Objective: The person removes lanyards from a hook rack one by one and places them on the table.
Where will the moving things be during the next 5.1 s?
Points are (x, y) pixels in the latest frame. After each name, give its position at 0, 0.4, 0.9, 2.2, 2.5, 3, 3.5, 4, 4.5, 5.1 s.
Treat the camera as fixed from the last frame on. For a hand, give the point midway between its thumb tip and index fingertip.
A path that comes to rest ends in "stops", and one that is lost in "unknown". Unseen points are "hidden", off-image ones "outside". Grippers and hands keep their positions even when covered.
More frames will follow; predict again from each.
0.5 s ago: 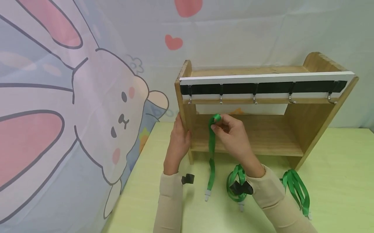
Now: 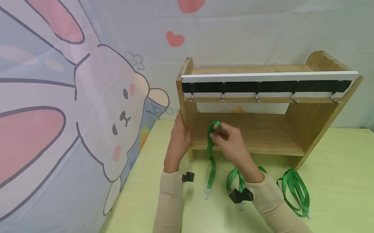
green lanyard with white clip: (211, 157) (211, 160) (208, 165) (205, 172) (206, 172) (206, 172) (206, 172) (207, 172) (208, 173) (210, 174)
right hand: (209, 134) (207, 144) (209, 149) (204, 161) (204, 160) (207, 158) (206, 159) (206, 159) (208, 159) (213, 158)

